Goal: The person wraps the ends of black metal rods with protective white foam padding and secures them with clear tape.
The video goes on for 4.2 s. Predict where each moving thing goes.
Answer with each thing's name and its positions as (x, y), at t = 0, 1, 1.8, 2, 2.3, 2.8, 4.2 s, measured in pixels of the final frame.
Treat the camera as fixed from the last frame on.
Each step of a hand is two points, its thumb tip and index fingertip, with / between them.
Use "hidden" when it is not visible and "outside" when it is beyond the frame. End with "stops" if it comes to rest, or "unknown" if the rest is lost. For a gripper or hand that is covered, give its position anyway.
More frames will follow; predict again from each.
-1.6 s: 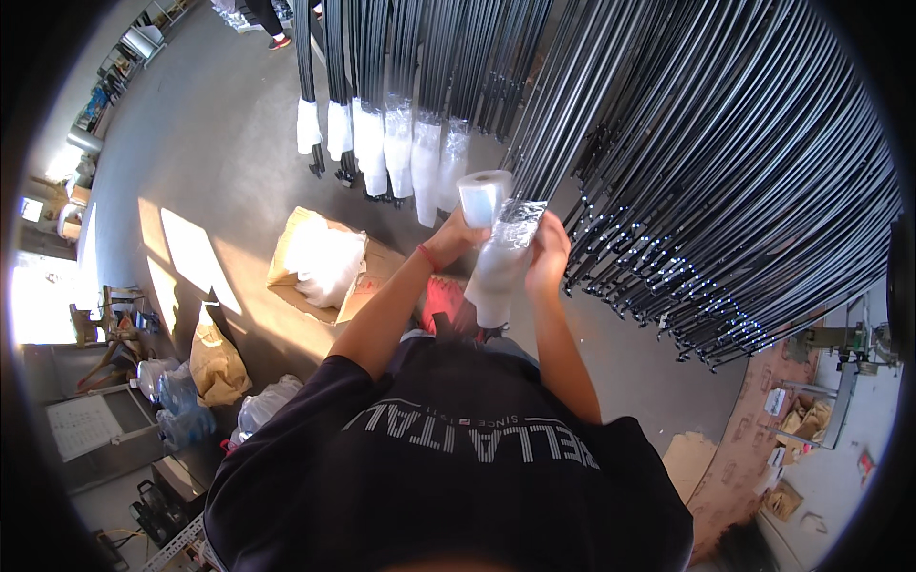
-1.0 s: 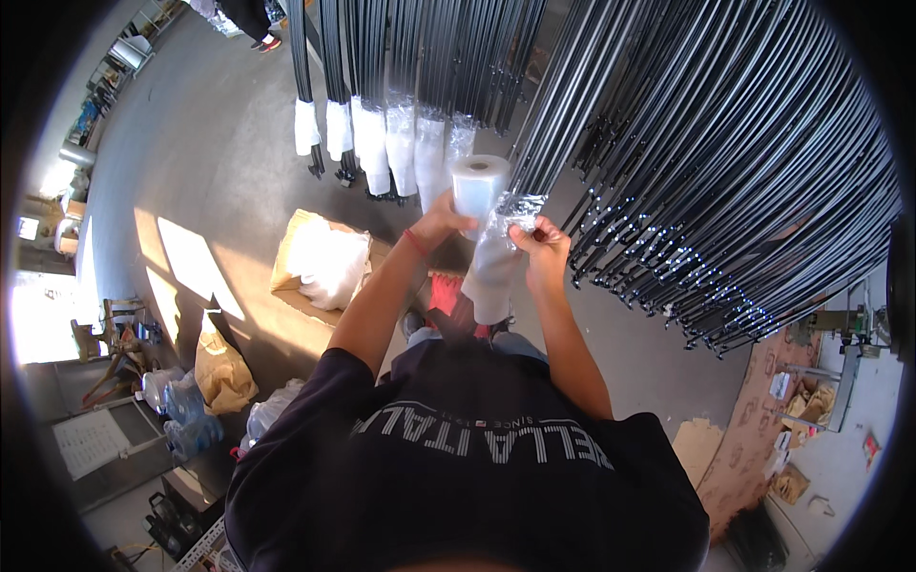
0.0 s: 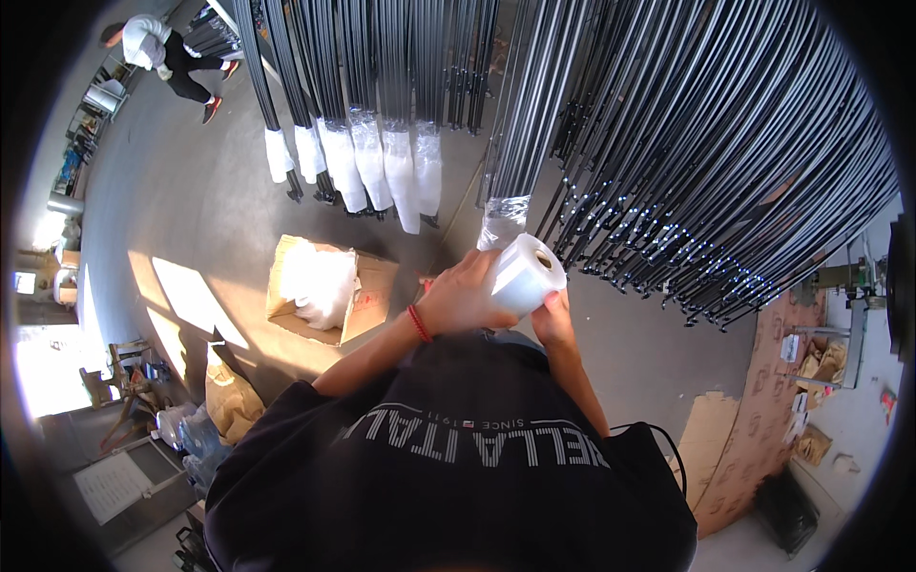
roll of clear tape: (524, 276) (520, 240) (543, 206) (548, 199) (555, 237) (572, 286) (562, 258)
foam-wrapped bundle of black rods: (518, 150) (500, 156) (502, 151) (501, 155) (505, 163) (508, 164) (510, 121)
left hand: (507, 316)/(498, 254) (491, 233)/(492, 224) (491, 234)/(493, 228) (490, 235)/(493, 227) (498, 235)/(507, 218) (506, 230)/(515, 228) (505, 168)/(515, 162)
right hand: (557, 292)/(532, 252) (504, 258)/(527, 223) (501, 177)/(484, 179) (572, 196)/(551, 181) (593, 233)/(544, 203) (605, 283)/(554, 243) (589, 253)/(554, 228)

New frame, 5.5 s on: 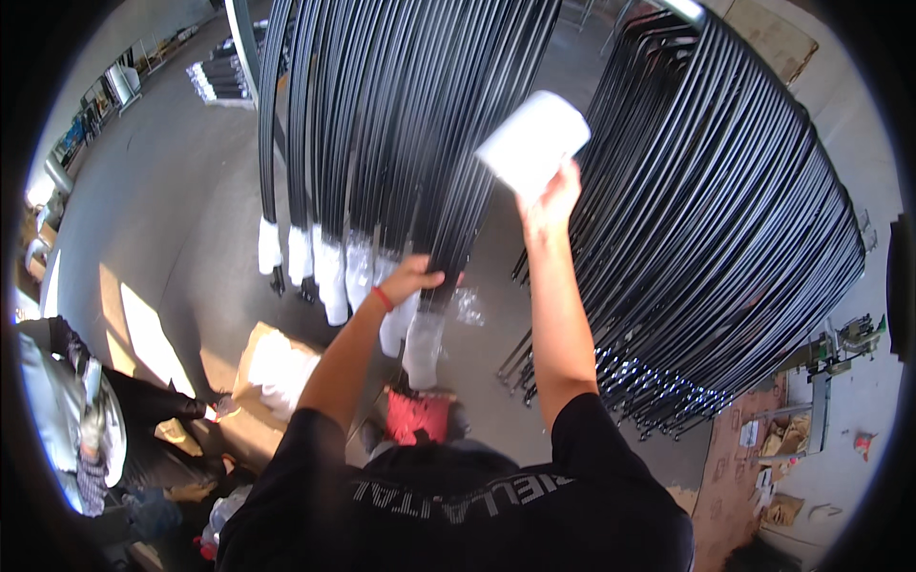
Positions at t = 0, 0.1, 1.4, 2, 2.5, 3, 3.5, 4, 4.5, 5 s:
roll of clear tape: (532, 144) (534, 158) (415, 420) stops
foam-wrapped bundle of black rods: (462, 214) (452, 215) (465, 192) stops
white foam sheet: hidden hidden hidden hidden (288, 373) (321, 419) outside hidden outside (576, 484)
left hand: (445, 278)/(456, 272) (439, 276)/(450, 271) (371, 433)/(374, 431) (309, 399)/(307, 393) (300, 385)/(299, 386) (334, 450)/(338, 445) outside unknown
right hand: (554, 157)/(546, 134) (563, 169)/(549, 149) (412, 429)/(427, 412) (353, 421)/(356, 412) (336, 426)/(336, 419) (353, 450)/(345, 432) outside unknown

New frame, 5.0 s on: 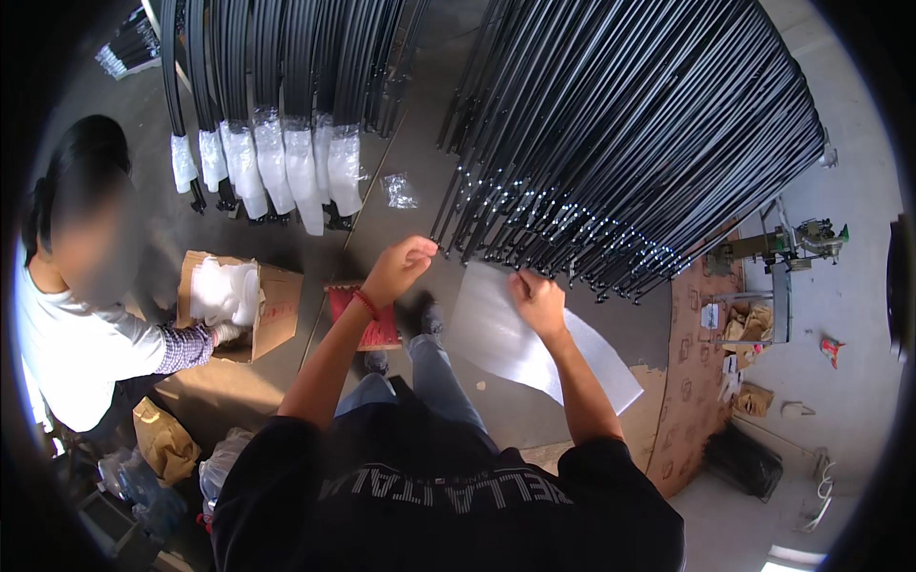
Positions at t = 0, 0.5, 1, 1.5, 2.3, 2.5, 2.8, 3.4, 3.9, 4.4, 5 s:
white foam sheet: (530, 340) (524, 221) (486, 183) (470, 181) (420, 159) (468, 133) (476, 132) (488, 154) (466, 168) (462, 252) (486, 201)
bundle of black metal rods: (469, 143) (469, 143) (520, 33) (525, 11) (442, 5) (437, 16) (438, 16) (461, 29) (457, 14) (427, 90) (437, 20)
left hand: (430, 255)/(432, 241) (492, 99)/(488, 93) (509, 91)/(516, 85) (500, 73)/(512, 64) (431, 44)/(443, 38) (431, 48)/(443, 44) (432, 69)/(446, 66) (451, 74)/(464, 71) (452, 71)/(467, 70) (441, 76)/(452, 78) (425, 77)/(433, 76)
right hand: (514, 275)/(519, 278) (521, 160)/(519, 142) (509, 116)/(511, 112) (462, 117)/(463, 123) (435, 83)/(438, 97) (511, 86)/(518, 92) (528, 89)/(544, 90) (511, 92)/(533, 86) (480, 109)/(486, 106) (462, 200)/(458, 187) (505, 127)/(505, 123)

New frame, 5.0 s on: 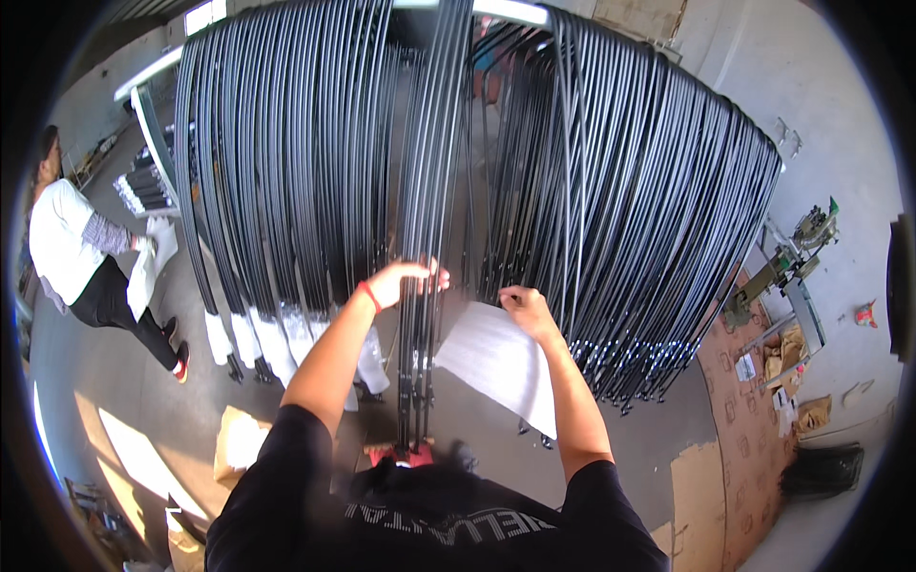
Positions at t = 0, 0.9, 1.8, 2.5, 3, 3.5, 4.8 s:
white foam sheet: (501, 365) (528, 293) (496, 343) (479, 397) (492, 407) (508, 405) (454, 426)
bundle of black metal rods: (426, 222) (427, 218) (422, 266) (435, 296) (457, 311) (474, 318) (468, 309)
left hand: (428, 272)/(434, 269) (426, 265)/(436, 267) (435, 266)/(446, 261) (440, 317)/(444, 312) (433, 376)/(442, 368) (453, 380)/(450, 376) (455, 382)/(454, 386)
right hand: (504, 297)/(504, 292) (536, 235)/(560, 241) (515, 291)/(511, 297) (436, 370)/(439, 357) (453, 375)/(451, 369) (467, 376)/(459, 372) (472, 377)/(481, 374)

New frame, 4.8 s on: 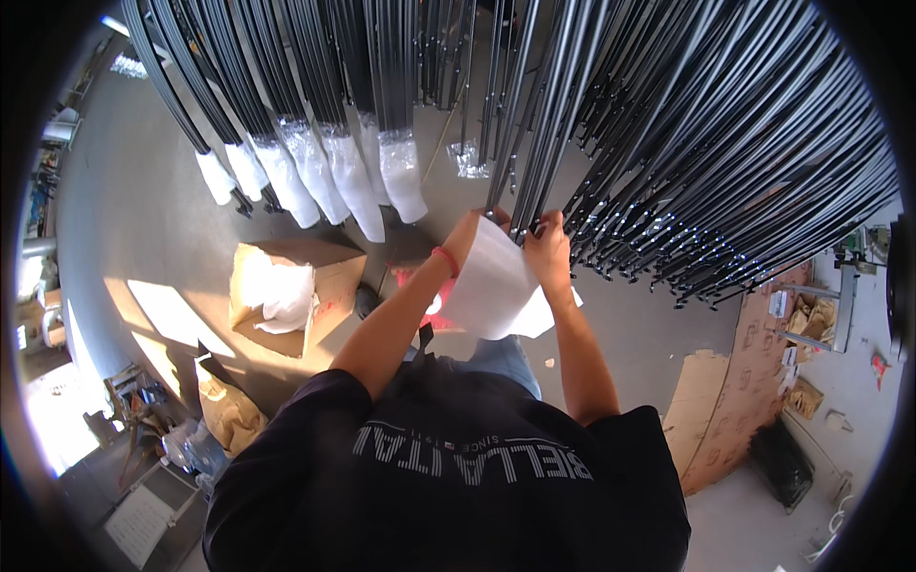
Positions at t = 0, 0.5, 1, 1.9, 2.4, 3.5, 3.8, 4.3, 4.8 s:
white foam sheet: (498, 283) (472, 305) (499, 289) (506, 289) (509, 304) (505, 252) (497, 302) (490, 337) (507, 313)
bundle of black metal rods: (541, 132) (513, 139) (507, 142) (502, 136) (500, 147) (459, 123) (481, 121) (509, 174) (511, 181)
left hand: (509, 226)/(507, 230) (503, 236)/(507, 221) (502, 237)/(507, 231) (488, 223)/(490, 221) (484, 231)/(489, 210) (467, 212)/(478, 208) (482, 207)/(497, 197) (507, 233)/(529, 236) (490, 215)/(527, 243)
right hand: (533, 223)/(543, 219) (506, 255)/(509, 248) (520, 230)/(526, 230) (504, 226)/(513, 218) (505, 239)/(504, 229) (492, 189)/(485, 186) (488, 231)/(482, 224) (519, 309)/(510, 306) (502, 289)/(516, 286)

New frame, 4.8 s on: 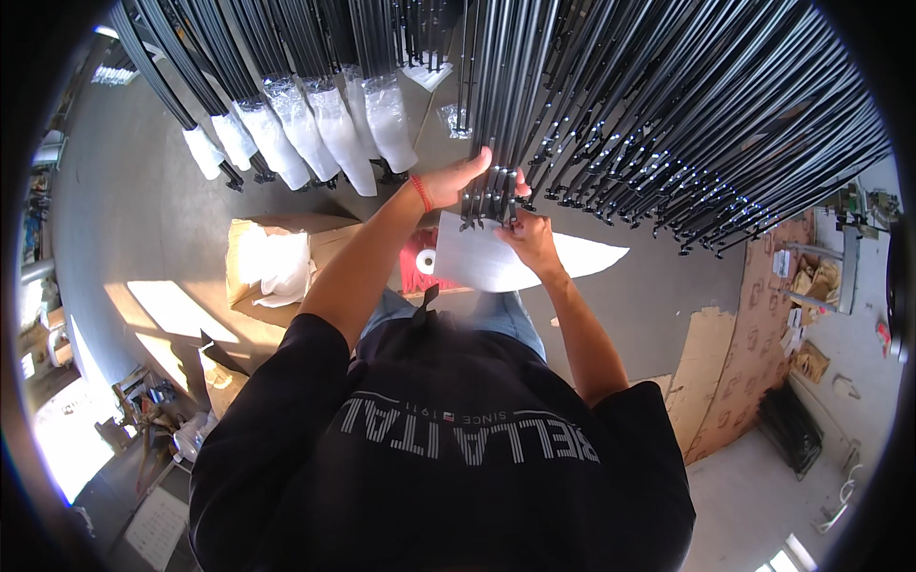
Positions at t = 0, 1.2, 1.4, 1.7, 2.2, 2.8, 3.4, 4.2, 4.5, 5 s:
white foam sheet: (508, 256) (480, 253) (481, 254) (478, 246) (479, 237) (439, 239) (465, 239) (469, 228) (468, 225) (476, 218)
bundle of black metal rods: (501, 114) (467, 127) (465, 122) (464, 116) (477, 105) (479, 105) (500, 104) (476, 104) (479, 105) (482, 96)
left hand: (482, 147)/(523, 178) (447, 223)/(475, 198) (449, 222)/(484, 191) (438, 204)/(446, 177) (426, 210)/(423, 210) (413, 192)/(406, 189) (448, 219)/(459, 177) (486, 151)/(504, 151) (490, 148)/(508, 151) (490, 160)/(509, 161)
right hand: (500, 231)/(515, 227) (482, 200)/(482, 199) (480, 191)/(481, 194) (483, 188)/(481, 193) (460, 182)/(436, 187) (463, 183)/(438, 190) (480, 179)/(455, 177) (507, 212)/(512, 205) (499, 215)/(503, 207) (497, 200)/(502, 200)

